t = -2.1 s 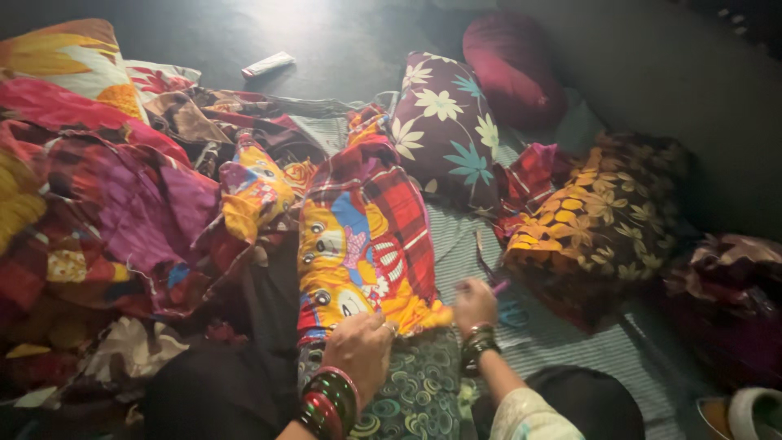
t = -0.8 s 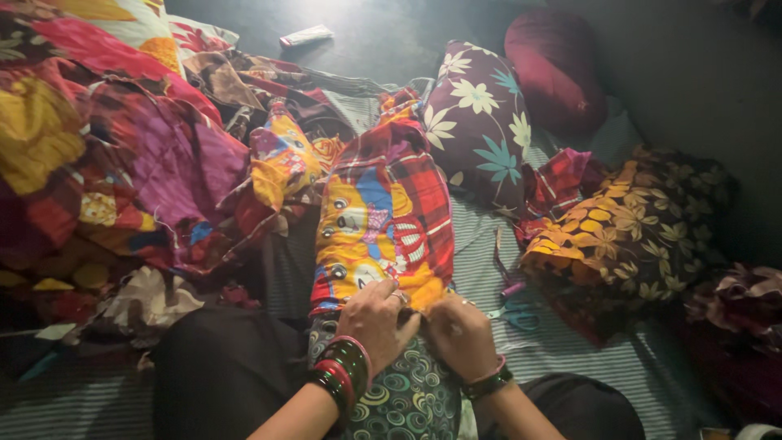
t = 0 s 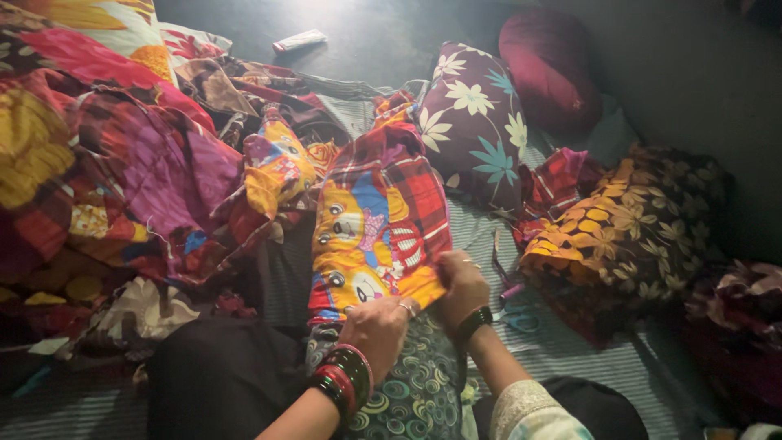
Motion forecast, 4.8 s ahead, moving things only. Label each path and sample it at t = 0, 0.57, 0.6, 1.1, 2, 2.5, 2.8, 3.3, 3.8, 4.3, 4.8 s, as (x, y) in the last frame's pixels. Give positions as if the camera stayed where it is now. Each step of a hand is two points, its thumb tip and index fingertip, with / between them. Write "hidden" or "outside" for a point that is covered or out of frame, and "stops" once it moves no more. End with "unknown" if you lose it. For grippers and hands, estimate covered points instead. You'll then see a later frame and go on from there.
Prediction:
red plaid pillow cover with cartoon bears: (379, 226) (385, 227) (385, 228) (379, 218) (424, 185) (426, 175) (421, 176) (419, 192) (424, 198) (413, 207) (407, 227)
dark swirl-patterned pillow: (406, 385) (416, 366) (416, 367) (401, 350) (431, 346) (428, 345) (424, 350) (426, 364) (429, 377) (429, 388) (423, 423)
left hand: (401, 317)/(408, 309) (409, 317)/(391, 301) (408, 318)/(388, 301) (361, 313)/(326, 292) (369, 278)/(364, 261) (388, 248)/(396, 240) (398, 234)/(397, 237) (405, 286)/(405, 265) (404, 318)/(410, 312) (399, 333)/(403, 317) (421, 357)/(426, 352)
right hand: (431, 274)/(439, 264) (448, 297)/(427, 304) (447, 298)/(426, 306) (469, 270)/(459, 274) (384, 303)/(399, 269) (393, 313)/(452, 262) (398, 310)/(449, 259) (410, 303)/(447, 259) (428, 304)/(445, 283) (440, 293)/(431, 283) (440, 353)/(439, 341)

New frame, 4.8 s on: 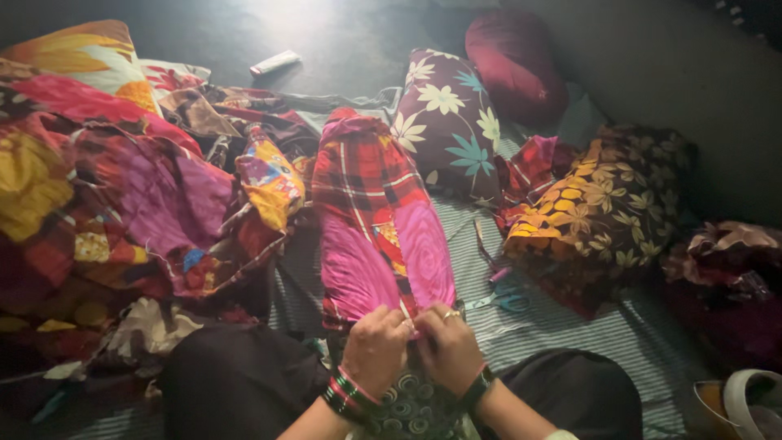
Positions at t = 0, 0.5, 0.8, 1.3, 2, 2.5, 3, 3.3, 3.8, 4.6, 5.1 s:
red plaid pillow cover with cartoon bears: (379, 220) (376, 223) (380, 231) (384, 212) (374, 178) (375, 208) (377, 216) (380, 217) (381, 218) (374, 233) (372, 235)
dark swirl-patterned pillow: (409, 397) (420, 368) (432, 371) (394, 336) (411, 325) (408, 368) (432, 360) (429, 362) (425, 358) (400, 386) (413, 379)
left hand: (403, 338)/(407, 333) (399, 346)/(401, 327) (403, 330)/(369, 313) (337, 275)/(339, 282) (381, 295)/(370, 244) (388, 318)/(394, 313) (396, 354)/(406, 342) (395, 353)/(403, 342) (392, 349)/(393, 339) (436, 370)/(433, 359) (365, 281)/(325, 263)
right hand: (421, 333)/(418, 320) (452, 291)/(457, 290) (457, 302)/(444, 311) (464, 250)/(453, 238) (387, 256)/(381, 249) (414, 331)/(412, 317) (433, 268)/(429, 257) (444, 270)/(444, 257) (457, 264)/(450, 253) (450, 313)/(451, 308) (455, 295)/(463, 284)

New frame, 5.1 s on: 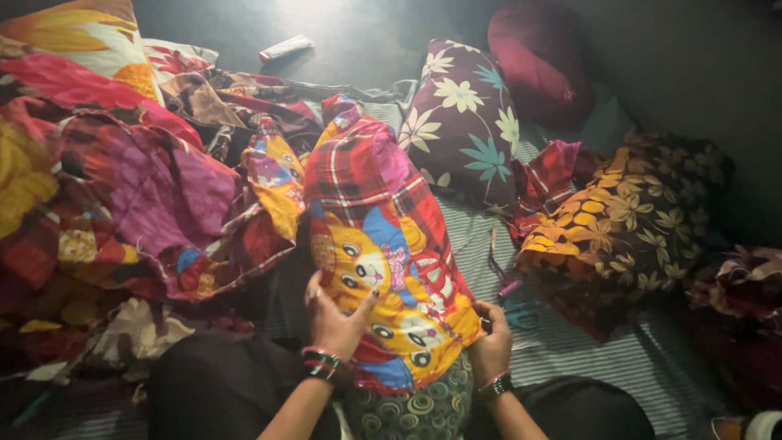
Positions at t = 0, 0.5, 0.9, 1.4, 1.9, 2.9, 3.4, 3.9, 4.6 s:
red plaid pillow cover with cartoon bears: (379, 244) (381, 251) (422, 196) (438, 207) (416, 208) (435, 224) (358, 178) (328, 181) (335, 223)
dark swirl-patterned pillow: (415, 409) (445, 385) (393, 343) (416, 373) (371, 401) (433, 388) (361, 327) (363, 308) hidden
left hand: (368, 297)/(325, 275) (356, 307)/(359, 295) (365, 270)/(369, 271) (423, 317)/(432, 268) (351, 321)/(357, 316) (396, 404)/(395, 343) (381, 350)/(330, 286) (385, 346)/(333, 288) (394, 356)/(387, 343)
right hand: (465, 316)/(473, 303) (475, 277)/(459, 270) (422, 252)/(414, 245) (451, 283)/(454, 272) (357, 339)/(358, 332) (485, 325)/(485, 306) (387, 270)/(386, 259) (372, 229)/(365, 222) (360, 367)/(377, 359)

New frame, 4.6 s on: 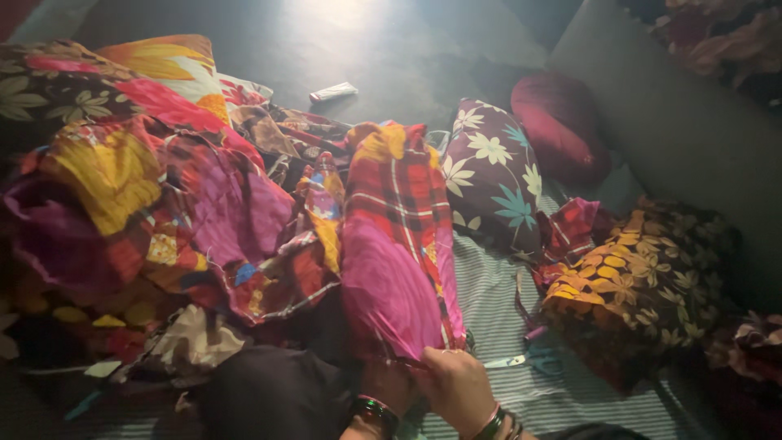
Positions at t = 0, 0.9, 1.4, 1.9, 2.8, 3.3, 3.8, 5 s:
red plaid pillow cover with cartoon bears: (393, 238) (391, 228) (400, 219) (420, 231) (397, 215) (379, 205) (405, 206) (386, 219)
dark swirl-patterned pillow: hidden (427, 360) (428, 362) (430, 364) (344, 356) (379, 312) (439, 316) hidden
left hand: (423, 374)/(416, 362) (398, 339)/(389, 330) (384, 329)/(383, 326) (398, 328)/(402, 326) (395, 313)/(400, 310) (388, 327)/(387, 324) (423, 343)/(424, 330) (379, 315)/(401, 312)
right hand: (410, 372)/(425, 366) (450, 306)/(442, 295) (389, 317)/(385, 310) (470, 338)/(463, 321) (373, 314)/(369, 306) (390, 325)/(378, 311) (465, 244)/(460, 233) (459, 329)/(473, 313)

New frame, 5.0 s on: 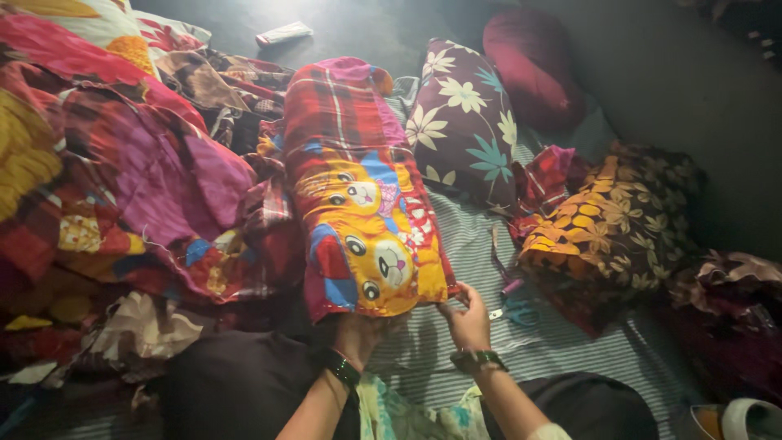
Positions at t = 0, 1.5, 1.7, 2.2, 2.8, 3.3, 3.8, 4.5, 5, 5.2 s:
red plaid pillow cover with cartoon bears: (360, 189) (377, 169) (400, 179) (392, 208) (358, 211) (396, 138) (388, 155) (395, 162) (403, 134) (400, 139)
left hand: (359, 295)/(381, 289) (433, 299)/(405, 261) (458, 306)/(441, 272) (410, 336)/(395, 323) (344, 268)/(325, 261) (360, 213)/(329, 201) (344, 274)/(334, 257) (387, 283)/(371, 280) (398, 204)/(397, 198) (399, 208)/(398, 204)
right hand: (443, 303)/(457, 285) (393, 259)/(381, 247) (427, 303)/(423, 287) (476, 242)/(465, 256) (416, 204)/(400, 216) (437, 172)/(460, 160) (418, 273)/(420, 258) (421, 299)/(430, 271) (420, 242)/(411, 241) (415, 222)/(407, 219)

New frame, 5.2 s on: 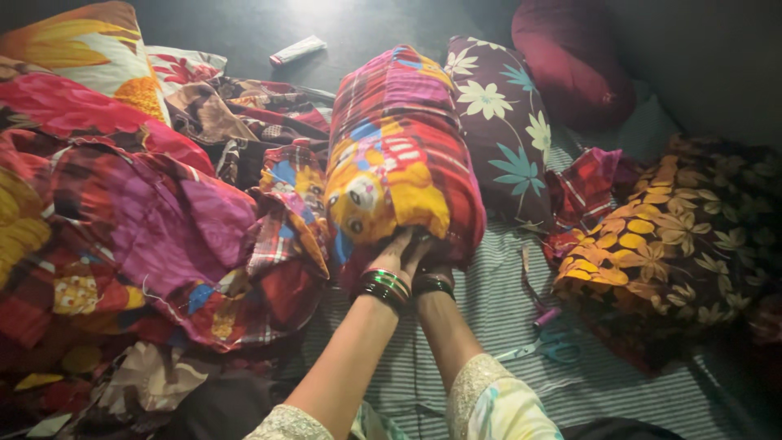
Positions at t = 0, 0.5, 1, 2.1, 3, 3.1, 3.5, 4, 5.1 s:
red plaid pillow cover with cartoon bears: (401, 156) (396, 172) (382, 187) (370, 190) (368, 90) stops
left hand: (409, 231)/(409, 224) (399, 253)/(396, 248) (376, 336)/(380, 311) (349, 283)/(332, 273) (371, 291)/(324, 282) (371, 298)/(326, 287) (367, 350)/(341, 312) (383, 383)/(376, 341) (410, 265)/(421, 236)
right hand: (433, 238)/(425, 234) (447, 291)/(445, 279) (402, 310)/(396, 271) (431, 287)/(421, 294) (383, 273)/(404, 227) (384, 305)/(404, 250) (409, 422)/(400, 348) (423, 420)/(414, 349) (406, 368)/(399, 320)

